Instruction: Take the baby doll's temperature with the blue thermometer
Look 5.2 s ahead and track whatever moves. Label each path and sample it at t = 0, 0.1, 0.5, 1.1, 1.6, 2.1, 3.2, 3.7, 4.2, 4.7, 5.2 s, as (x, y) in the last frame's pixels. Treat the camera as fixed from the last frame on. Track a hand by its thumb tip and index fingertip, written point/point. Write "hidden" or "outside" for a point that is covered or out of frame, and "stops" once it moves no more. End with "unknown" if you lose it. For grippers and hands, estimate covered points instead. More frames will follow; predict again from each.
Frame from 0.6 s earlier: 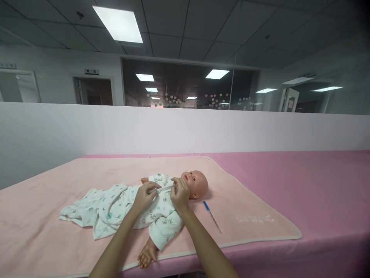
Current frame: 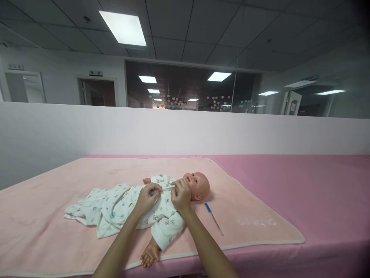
blue-capped thermometer: (214, 219) (214, 219) (214, 219) (214, 219) (214, 219) (214, 219) (214, 219) (214, 219) (214, 219) (211, 214) (216, 211)
white patterned baby onesie: (131, 203) (131, 203) (131, 203) (130, 203) (130, 203) (132, 215) (131, 216) (132, 215) (133, 212) (134, 202) (133, 202)
left hand: (158, 192)/(161, 192) (157, 191)/(161, 189) (160, 192)/(164, 191) (161, 190)/(162, 189) (160, 189)/(163, 189) (152, 185)/(153, 195) (148, 197)/(151, 193) (146, 196)/(150, 193) (145, 192)/(150, 188) (170, 176)/(174, 174) (171, 180)/(171, 185)
right hand: (176, 189)/(171, 186) (173, 190)/(170, 188) (172, 188)/(170, 189) (172, 187)/(170, 189) (172, 187)/(170, 189) (172, 187)/(170, 189) (173, 186)/(170, 189) (173, 187)/(171, 189) (173, 185)/(170, 185) (211, 212)/(210, 212) (224, 215)/(221, 217)

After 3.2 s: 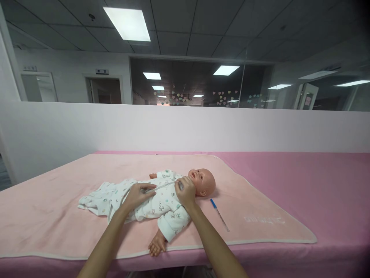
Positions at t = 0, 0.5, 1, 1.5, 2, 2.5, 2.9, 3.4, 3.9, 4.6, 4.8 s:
blue-capped thermometer: (220, 215) (220, 215) (220, 215) (217, 210) (222, 208) (179, 175) (173, 174) hidden hidden hidden hidden
white patterned baby onesie: (139, 208) (140, 208) (141, 205) (142, 195) (141, 196) (141, 195) (141, 195) (138, 192) (136, 195) (150, 205) (150, 205)
left hand: (155, 192)/(157, 188) (153, 190)/(157, 187) (152, 187)/(156, 183) (176, 172)/(179, 170) (176, 176)/(176, 180) (168, 170)/(171, 171) (169, 172)/(173, 172) (164, 178)/(166, 172) (164, 179)/(161, 180) stops
right hand: (179, 182)/(176, 184) (179, 182)/(177, 184) (179, 181)/(176, 181) (218, 208)/(216, 208) (231, 212)/(227, 213) (185, 176)/(183, 179) (178, 177)/(177, 177) (177, 179)/(175, 180) (179, 178)/(176, 177) (198, 167)/(193, 166) (204, 164)/(201, 168)

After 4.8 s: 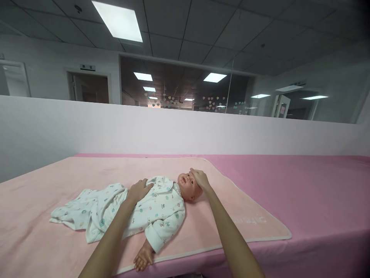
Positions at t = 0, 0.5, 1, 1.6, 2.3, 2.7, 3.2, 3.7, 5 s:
white patterned baby onesie: (137, 212) (137, 212) (137, 212) (137, 212) (137, 212) (137, 212) (137, 212) (137, 212) (127, 206)
left hand: (153, 183)/(149, 182) (153, 183)/(149, 181) (153, 183)/(149, 181) (152, 183)/(149, 181) (153, 183)/(149, 181) (153, 183)/(149, 181) (152, 182)/(149, 181) (153, 183)/(149, 181) (163, 183)/(166, 184)
right hand: (194, 167)/(191, 171) (199, 176)/(197, 171) (198, 177)/(194, 177) (198, 177)/(194, 178) (199, 176)/(198, 169) (198, 178)/(193, 177) (198, 178)/(194, 177) (198, 178)/(194, 177) (190, 183)/(188, 180)

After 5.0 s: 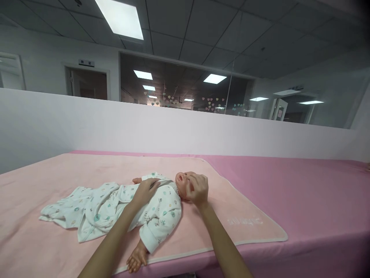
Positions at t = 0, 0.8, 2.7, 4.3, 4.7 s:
left hand: (160, 182)/(162, 183) (158, 178)/(161, 179) (156, 217)/(158, 195) unknown
right hand: (188, 182)/(185, 180) (170, 181)/(168, 182) unknown

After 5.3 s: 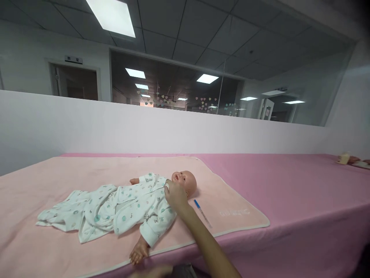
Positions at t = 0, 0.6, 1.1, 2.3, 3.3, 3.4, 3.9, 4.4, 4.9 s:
left hand: (181, 225)/(182, 213) (161, 186)/(164, 183) (162, 189)/(164, 185) (162, 187)/(164, 185) (161, 189)/(162, 187) (161, 188)/(161, 187) stops

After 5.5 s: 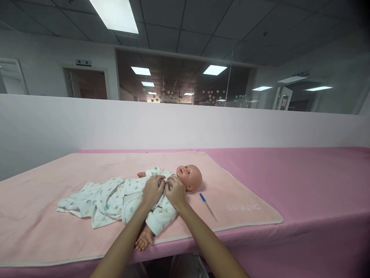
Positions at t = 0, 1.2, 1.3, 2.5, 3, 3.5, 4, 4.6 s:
white patterned baby onesie: (129, 196) (123, 197) stops
left hand: (163, 180)/(167, 179) (150, 187)/(156, 182) (150, 187)/(156, 182) (151, 186)/(156, 184) (151, 185)/(158, 182) (150, 185)/(157, 176) (152, 185)/(156, 180) (152, 188)/(155, 185)
right hand: (169, 184)/(165, 184) (160, 186)/(158, 185) (160, 185)/(157, 186) stops

